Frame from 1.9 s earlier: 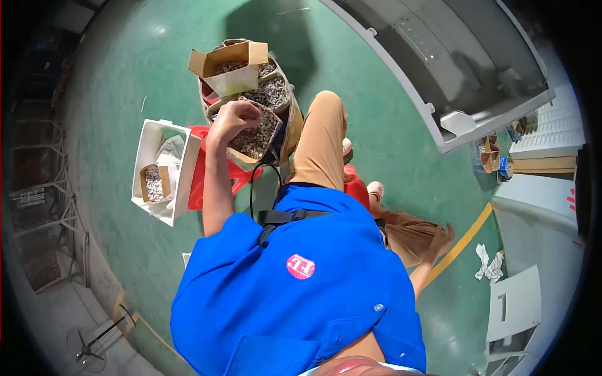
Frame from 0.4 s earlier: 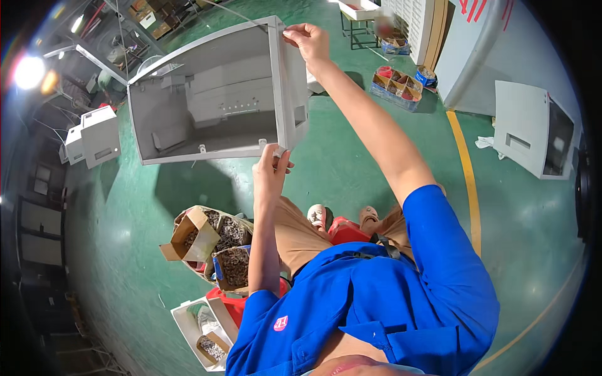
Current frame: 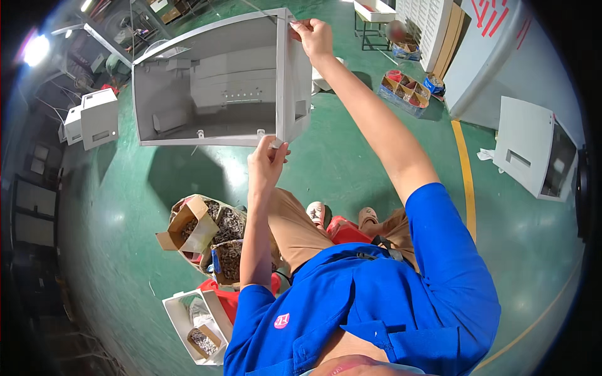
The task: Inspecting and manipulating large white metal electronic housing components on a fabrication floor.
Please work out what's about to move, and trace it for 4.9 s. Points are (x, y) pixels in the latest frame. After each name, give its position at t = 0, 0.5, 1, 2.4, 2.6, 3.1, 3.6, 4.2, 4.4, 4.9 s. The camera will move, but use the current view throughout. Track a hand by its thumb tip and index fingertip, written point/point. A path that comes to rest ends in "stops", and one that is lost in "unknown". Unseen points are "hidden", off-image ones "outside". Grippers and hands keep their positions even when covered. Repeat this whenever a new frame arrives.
large white housing: (224, 85) (203, 91) (192, 87) (187, 55) (247, 40) stops
large white housing: (533, 149) (533, 149) (533, 149) (533, 149) (533, 149) (533, 149) (537, 135) (525, 125) (522, 121) (520, 126)
left hand: (285, 145)/(279, 142) (264, 149)/(258, 146) (238, 97)/(237, 102) (237, 112)/(210, 99) (236, 138)/(212, 130) (284, 197)/(283, 196) (289, 198)/(287, 200) stops
right hand: (290, 22)/(291, 27) (262, 25)/(271, 37) (306, 51)/(306, 69) (394, 195)/(391, 204) (403, 187)/(406, 189) (413, 196)/(414, 197) (502, 158)/(514, 148) (483, 67)/(491, 44) (473, 62)/(482, 39) (514, 64)/(516, 62)

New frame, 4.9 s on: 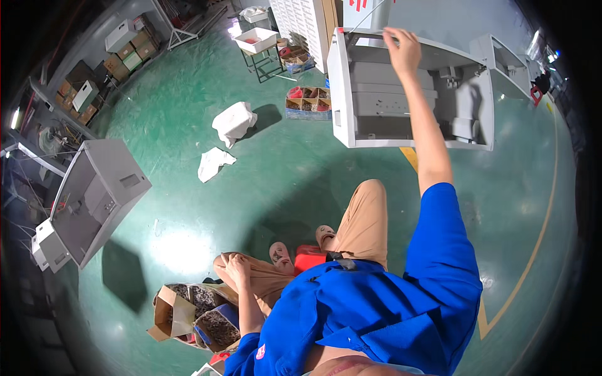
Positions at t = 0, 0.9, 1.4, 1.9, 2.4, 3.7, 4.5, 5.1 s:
large white housing: (411, 92) (394, 100) (382, 102) (378, 108) (376, 107) (365, 113) (354, 115) (337, 119)
left hand: (240, 259)/(240, 259) (263, 135)/(260, 131) (296, 55)/(279, 43) (283, 56)/(275, 49) (285, 54)/(275, 47) (277, 46)/(274, 54) (255, 59)/(255, 68) (232, 74)/(231, 78)
right hand: (385, 34)/(387, 31) (334, 35)/(350, 41) (315, 40)/(335, 43) (301, 50)/(326, 45) (294, 52)/(307, 36) (288, 42)/(290, 44) (362, 55)/(371, 32) (422, 54)/(427, 44)

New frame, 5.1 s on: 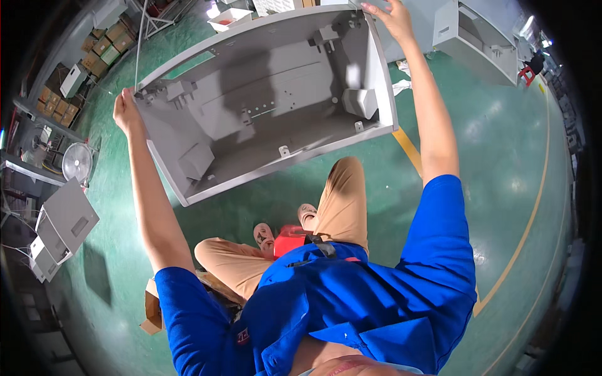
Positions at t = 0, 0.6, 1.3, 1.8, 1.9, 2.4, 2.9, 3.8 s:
large white housing: (268, 103) (263, 117) (263, 111) (246, 112) (245, 111) (244, 109) (218, 123) (177, 134)
left hand: (126, 89)/(132, 90) (106, 109)/(108, 114) (147, 191)/(153, 187) (150, 200)/(154, 195) (148, 200)/(155, 193) (144, 206)/(149, 197) (153, 225)/(154, 212) (219, 228)/(202, 228)
right hand: (371, 4)/outside (350, 3)/(343, 2) (368, 81)/(373, 69) (361, 94)/(353, 91) (361, 94)/(352, 90) (352, 100)/(350, 89) (344, 102)/(341, 89) (342, 158)/(341, 143)

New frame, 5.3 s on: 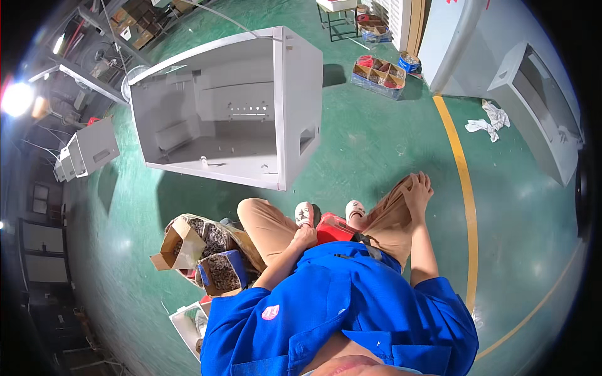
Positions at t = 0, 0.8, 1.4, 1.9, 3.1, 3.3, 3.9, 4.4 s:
large white housing: (230, 108) (230, 108) (226, 126) (210, 127) (178, 130) stops
large white housing: (536, 108) (536, 108) (536, 108) (536, 108) (536, 108) (536, 108) (523, 95) (519, 99)
left hand: (313, 237)/(311, 231) (314, 231)/(313, 228) (217, 149)/(192, 135) (185, 166)/(160, 159) (268, 215)/(254, 203) (269, 214)/(256, 203) (275, 212)/(263, 202) (272, 213)/(261, 204)
right hand: (405, 188)/(414, 175) (405, 187)/(414, 177) (407, 187)/(415, 176) (407, 184)/(416, 173) (431, 143)/(438, 137) (452, 103)/(462, 97) (458, 70)/(465, 76) (475, 69)/(478, 86)

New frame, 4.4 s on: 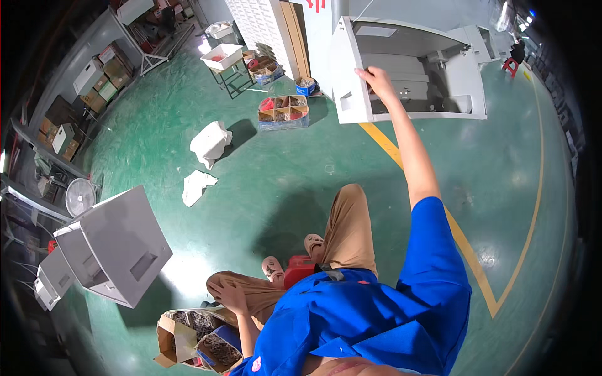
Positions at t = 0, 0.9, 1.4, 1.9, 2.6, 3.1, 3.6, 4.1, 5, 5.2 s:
large white housing: (406, 71) (398, 76) (414, 77) (431, 86) (393, 91) (380, 96) (364, 95) (370, 104) (362, 111) (356, 105)
left hand: (233, 284)/(219, 280) (233, 287)/(220, 283) (230, 284)/(216, 280) (228, 282)/(214, 278) (229, 282)/(215, 277) (232, 283)/(217, 280) (234, 284)/(219, 280) (250, 261)/(244, 251) (298, 275)/(295, 272) (296, 278)/(293, 275)
right hand: (354, 71)/(364, 83) (315, 31)/(329, 45) (343, 122)/(355, 100) (339, 130)/(352, 104) (435, 150)/(453, 143) (442, 156)/(443, 153) (445, 115)/(445, 125) (444, 110)/(443, 117) (382, 179)/(399, 184) (376, 175)/(393, 172)

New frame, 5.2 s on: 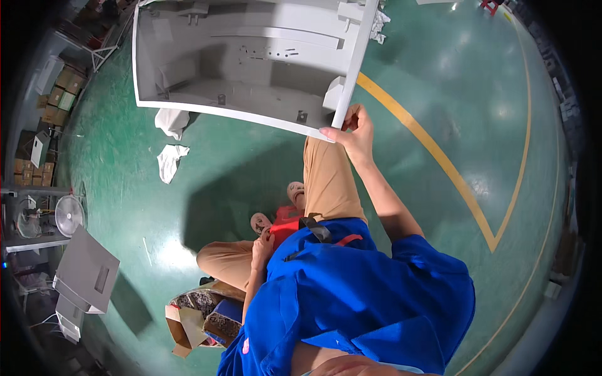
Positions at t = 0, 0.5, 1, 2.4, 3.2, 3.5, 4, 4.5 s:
large white housing: (252, 56) (261, 63) (261, 95) (198, 119) (220, 126) (219, 124) (196, 141) (167, 162)
left hand: (273, 239)/(269, 235) (274, 239)/(272, 234) (277, 231)/(271, 234) (276, 229)/(273, 230) (338, 168)/(324, 165) (334, 165)/(319, 165) (295, 163)/(286, 164) (261, 174)/(252, 175)
right hand: (325, 127)/(347, 119) outside outside (323, 115)/(329, 90) (351, 177)/(349, 121) (351, 162)/(342, 119) (303, 157)/(300, 127) (271, 173)/(264, 138)

